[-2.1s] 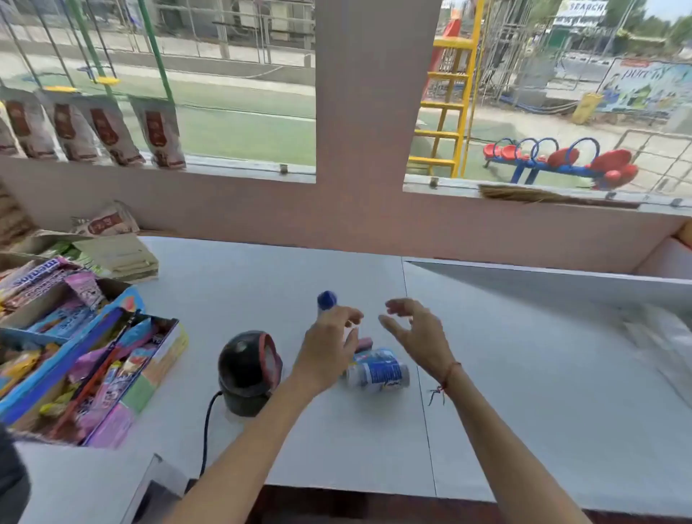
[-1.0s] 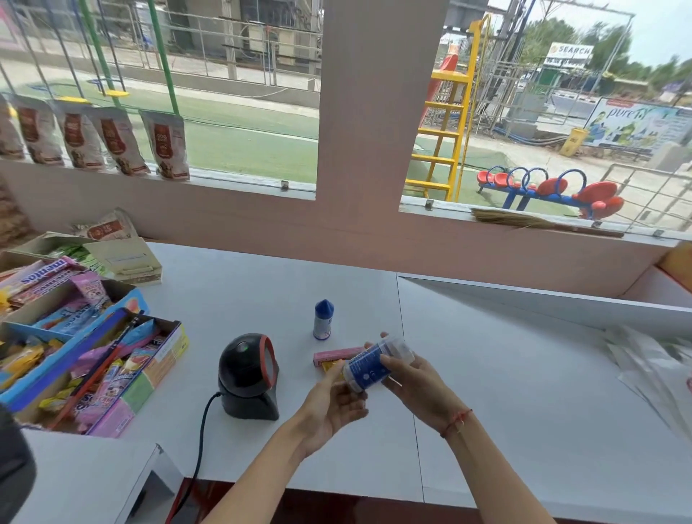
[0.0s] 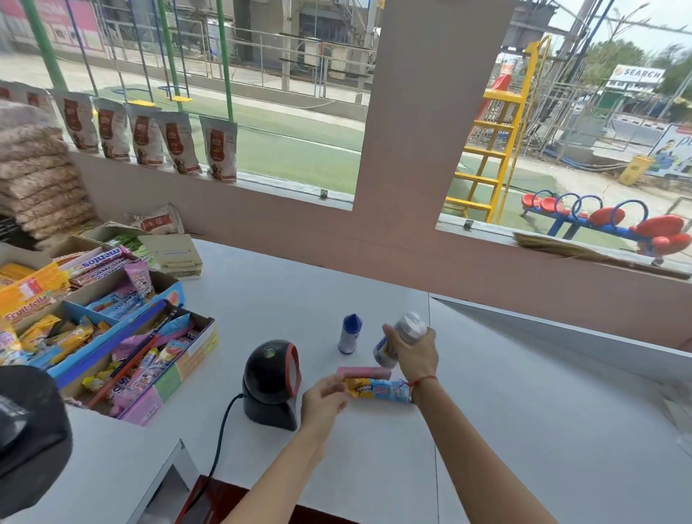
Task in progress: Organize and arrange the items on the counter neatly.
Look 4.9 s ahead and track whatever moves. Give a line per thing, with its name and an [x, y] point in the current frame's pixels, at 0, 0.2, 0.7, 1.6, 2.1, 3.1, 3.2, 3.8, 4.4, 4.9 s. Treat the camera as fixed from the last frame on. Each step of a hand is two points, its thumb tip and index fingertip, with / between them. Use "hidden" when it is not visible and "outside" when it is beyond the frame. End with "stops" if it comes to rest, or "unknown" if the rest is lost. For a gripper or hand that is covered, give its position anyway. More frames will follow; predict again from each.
white bottle with blue label: [399, 338] [418, 339] [417, 331] stops
small blue-capped bottle: [349, 334] [349, 334] [376, 333] [360, 320] [375, 334] stops
pink Fruit-tella candy pack: [363, 373] [363, 373] [363, 373] [363, 373] [360, 373] [389, 369] [396, 370] [405, 363] stops
left hand: [344, 400]/[347, 378] [345, 358]/[332, 340] [383, 342]/[372, 319] [342, 381]/[344, 356] [355, 384]/[359, 371] [350, 407]/[343, 380] [351, 400]/[352, 368] [378, 401]/[386, 407] [361, 419]/[354, 401] [361, 406]/[372, 390]
right hand: [385, 326]/[410, 328] [403, 334]/[430, 330] [384, 330]/[391, 310] [354, 314]/[364, 298] [395, 346]/[399, 340] [397, 361]/[405, 352] [413, 368]/[413, 365] [385, 393]/[385, 376] [381, 385]/[386, 372] [406, 414]/[402, 397]

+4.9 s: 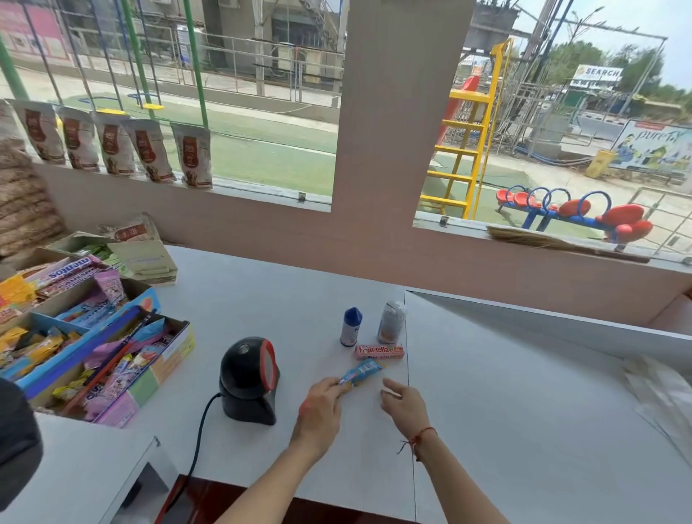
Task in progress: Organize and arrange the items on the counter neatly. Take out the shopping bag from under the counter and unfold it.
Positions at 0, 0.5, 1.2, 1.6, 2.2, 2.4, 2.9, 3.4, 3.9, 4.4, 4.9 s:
white shopping bag with red print: hidden outside outside outside outside outside outside [446, 408] [513, 288] [439, 238] [401, 232]
left hand: [338, 396]/[348, 380] outside outside outside outside [350, 498]/[328, 468] outside [427, 403]/[383, 292] [537, 192]/[499, 237] [414, 198]/[420, 214] [366, 240]/[364, 239]
right hand: [383, 402]/[379, 386] outside outside outside outside outside outside [557, 379]/[555, 389] [568, 212]/[572, 210] [476, 289]/[486, 278] [412, 250]/[415, 236]

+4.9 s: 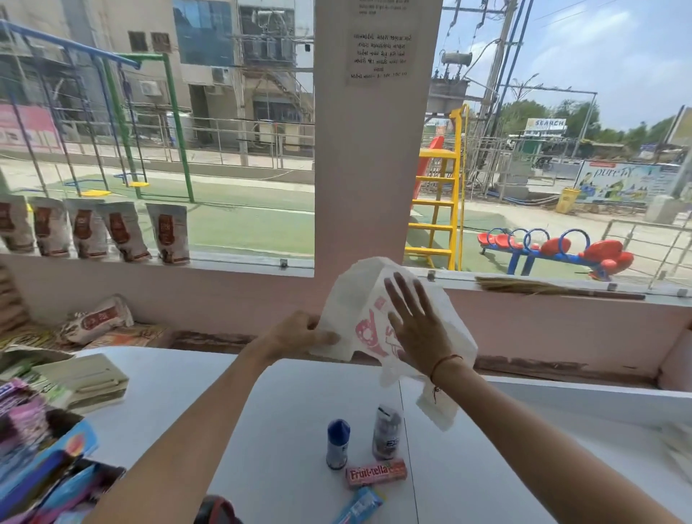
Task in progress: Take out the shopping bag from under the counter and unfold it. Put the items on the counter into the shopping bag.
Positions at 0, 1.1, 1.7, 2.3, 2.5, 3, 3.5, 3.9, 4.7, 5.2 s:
white bottle with blue label: [386, 432] [379, 361] [361, 363] [361, 363] [361, 363] [361, 363] [361, 363] hidden hidden hidden
small blue-capped bottle: [337, 444] [337, 444] [340, 434] [337, 372] [337, 372] [337, 372] [337, 372] [337, 372] hidden hidden
pink Fruit-tella candy pack: [375, 473] [375, 473] [375, 473] [375, 473] [373, 472] [350, 379] [349, 383] hidden hidden hidden
blue and yellow snack packet: [355, 512] [355, 512] [355, 512] [355, 512] [355, 512] [355, 512] [340, 436] [347, 371] hidden hidden
white shopping bag with red print: [384, 322] [356, 349] [356, 364] [348, 368] [353, 380] [345, 381] [347, 387] [341, 386] [367, 293] [339, 349]
left hand: [343, 341]/[341, 337] [331, 341]/[327, 355] [321, 345]/[329, 360] [319, 361]/[320, 382] [338, 378]/[332, 395] [321, 372]/[323, 389] [317, 386]/[321, 409] [323, 377]/[314, 393] [346, 173]/[336, 157] [330, 222]/[337, 206]
right hand: [400, 339]/[401, 321] [382, 364]/[390, 359] [337, 437]/[331, 416] [351, 405]/[350, 400] [387, 488]/[368, 454] [357, 375]/[353, 375] [370, 432]/[365, 419] [357, 383]/[361, 359] [420, 183]/[421, 175] [381, 290]/[390, 252]

